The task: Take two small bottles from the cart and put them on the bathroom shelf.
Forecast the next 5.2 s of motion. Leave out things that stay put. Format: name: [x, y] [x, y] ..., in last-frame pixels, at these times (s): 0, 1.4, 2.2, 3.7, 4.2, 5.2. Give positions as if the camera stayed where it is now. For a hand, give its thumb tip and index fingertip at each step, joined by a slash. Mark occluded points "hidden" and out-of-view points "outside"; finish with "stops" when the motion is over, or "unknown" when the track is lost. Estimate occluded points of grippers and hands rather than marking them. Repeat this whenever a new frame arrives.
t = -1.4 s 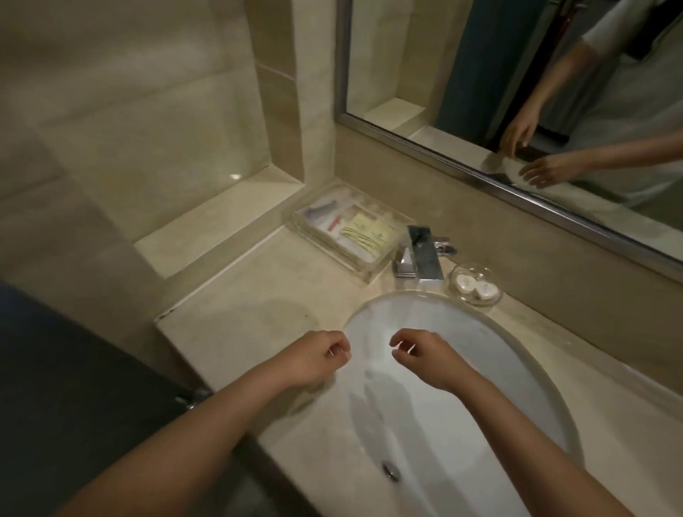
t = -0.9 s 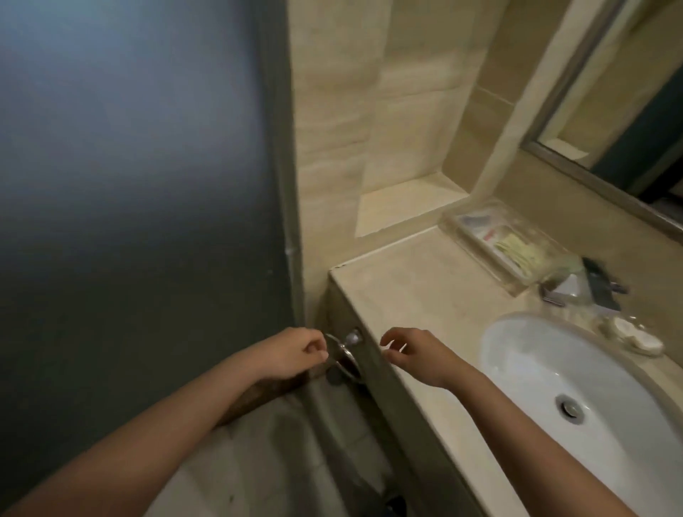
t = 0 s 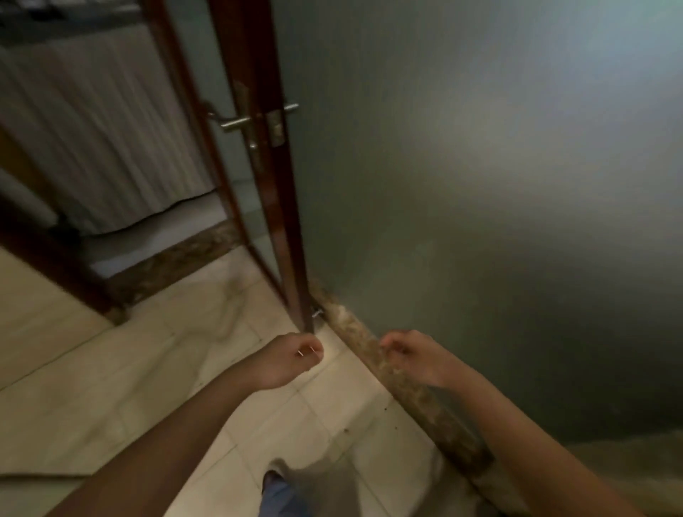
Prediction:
small dark bottle with beige label: hidden hidden hidden outside outside [10, 34]
left hand: [322, 355]/[324, 358] [85, 181]/[94, 185] [38, 126]/[42, 126] [27, 53]/[34, 58] outside [6, 22]/[7, 23]
right hand: [385, 354]/[379, 358] [117, 166]/[113, 169] [71, 117]/[67, 119] [50, 51]/[51, 57] [11, 5]/[10, 9] [27, 7]/[24, 8]

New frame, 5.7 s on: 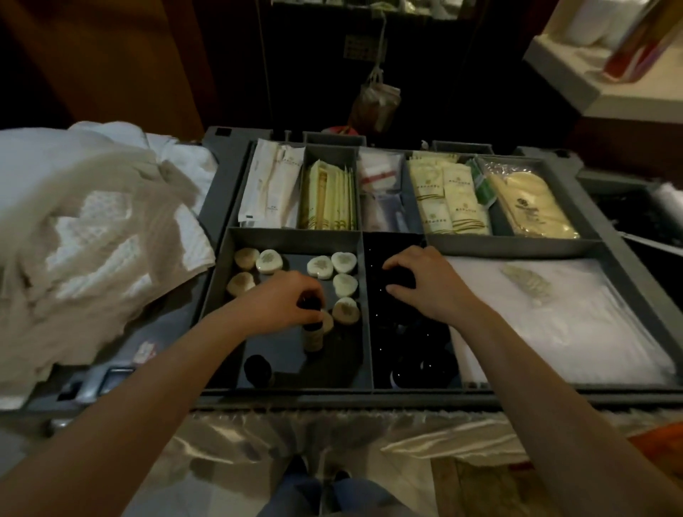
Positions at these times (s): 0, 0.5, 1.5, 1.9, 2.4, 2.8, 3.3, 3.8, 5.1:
small dark bottle with beige label: [312, 326] [316, 325] [210, 349] outside hidden hidden hidden hidden hidden
small dark bottle with white label: hidden [385, 274] [238, 313] outside hidden hidden hidden hidden hidden
left hand: [325, 314]/[326, 303] [321, 311]/[327, 300] [195, 319]/[199, 310] outside unknown
right hand: [385, 284]/[382, 262] [385, 256]/[391, 258] [209, 282]/[211, 289] outside unknown

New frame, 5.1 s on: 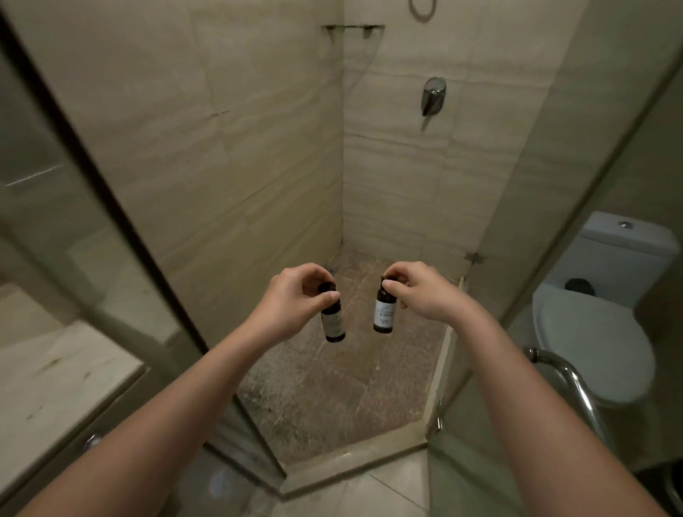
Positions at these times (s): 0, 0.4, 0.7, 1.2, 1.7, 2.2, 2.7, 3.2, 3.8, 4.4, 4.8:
small dark bottle with beige label: [332, 314] [366, 224] [366, 157] [361, 91] [361, 63] [348, 3] [350, 9] stops
small dark bottle with white label: [385, 307] [400, 235] [398, 161] [391, 86] [385, 57] [367, 7] [361, 8] stops
left hand: [338, 292]/[334, 285] [371, 210]/[369, 206] [372, 147]/[371, 143] [365, 83]/[365, 80] [363, 57]/[364, 53] outside [349, 0]/outside [351, 0]/outside [352, 2]/[353, 1] [352, 2]/[353, 0] outside
right hand: [382, 279]/[379, 281] [398, 215]/[396, 219] [400, 143]/[398, 148] [392, 73]/[390, 76] [385, 48]/[382, 49] outside outside [359, 2]/outside [355, 1]/[353, 1] [354, 3]/[352, 2] outside

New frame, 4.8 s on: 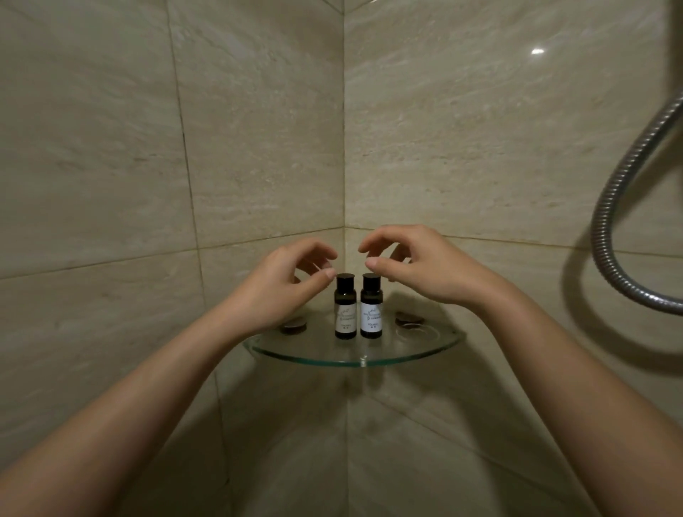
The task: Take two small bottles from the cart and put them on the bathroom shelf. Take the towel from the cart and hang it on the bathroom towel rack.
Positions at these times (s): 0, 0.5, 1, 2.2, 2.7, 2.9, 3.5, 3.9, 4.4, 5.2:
left hand: [338, 267]/[343, 250] [297, 414]/[300, 408] outside unknown
right hand: [363, 258]/[353, 250] [326, 389]/[314, 391] outside unknown

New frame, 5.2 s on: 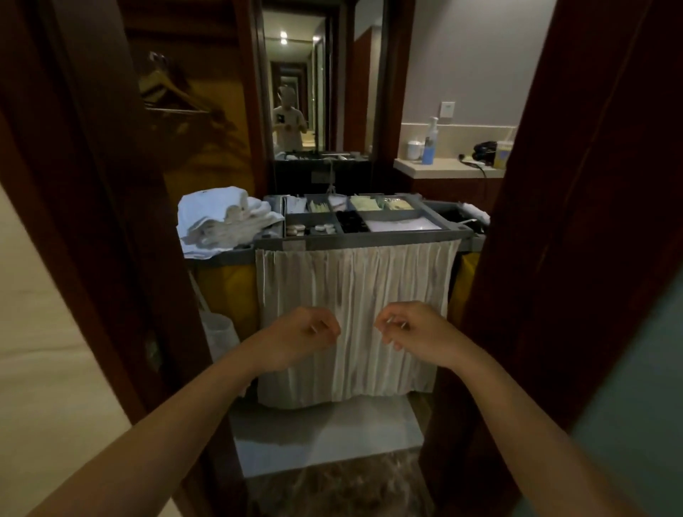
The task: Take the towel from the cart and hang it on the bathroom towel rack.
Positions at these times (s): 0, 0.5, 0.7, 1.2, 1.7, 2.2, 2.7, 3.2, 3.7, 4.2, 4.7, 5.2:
white towel with red flower logo: [211, 205] [211, 205] [211, 205] [211, 205] [211, 205] [211, 205] [210, 205] [211, 196] [204, 194] [200, 194] [186, 168] [211, 174]
left hand: [336, 333]/[342, 340] [349, 247]/[354, 249] [334, 236]/[340, 238] [302, 191]/[305, 191] [267, 175]/[271, 175] [240, 184]/[236, 185] [248, 198]/[230, 188] [237, 188]/[228, 187] [197, 183]/[198, 188] [176, 177]/[181, 183] [168, 137]/[169, 147] [210, 153]/[213, 161]
right hand: [381, 326]/[372, 333] [377, 241]/[372, 245] [362, 234]/[357, 237] [318, 201]/[316, 204] [279, 181]/[277, 185] [254, 184]/[252, 188] [239, 186]/[241, 190] [227, 171]/[223, 171] [210, 166]/[205, 167] [205, 166]/[198, 165] [199, 150]/[194, 146] [218, 155]/[215, 155]

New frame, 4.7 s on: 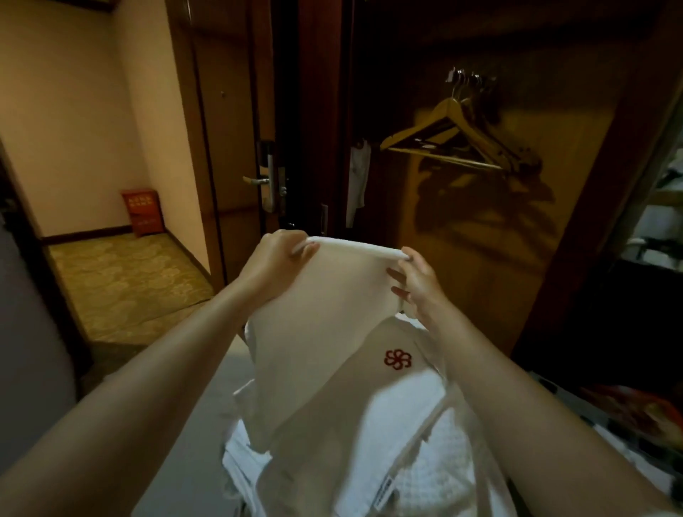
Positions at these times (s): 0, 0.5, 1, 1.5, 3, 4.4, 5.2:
white towel with red flower logo: [318, 314] [363, 355] [402, 424] [385, 427] outside stops
second white towel with red flower logo: [368, 421] [368, 421] hidden hidden [397, 391] [423, 401] [549, 510]
left hand: [315, 239]/[308, 260] [391, 300]/[390, 317] [386, 361]/[384, 358] [339, 367]/[330, 380] [398, 394]/[373, 373] [464, 435]/[446, 447] outside
right hand: [402, 262]/[401, 247] [441, 283]/[435, 278] [471, 369]/[472, 360] [397, 347]/[388, 342] [470, 354]/[464, 344] [463, 351]/[474, 332] [601, 414]/[606, 424]

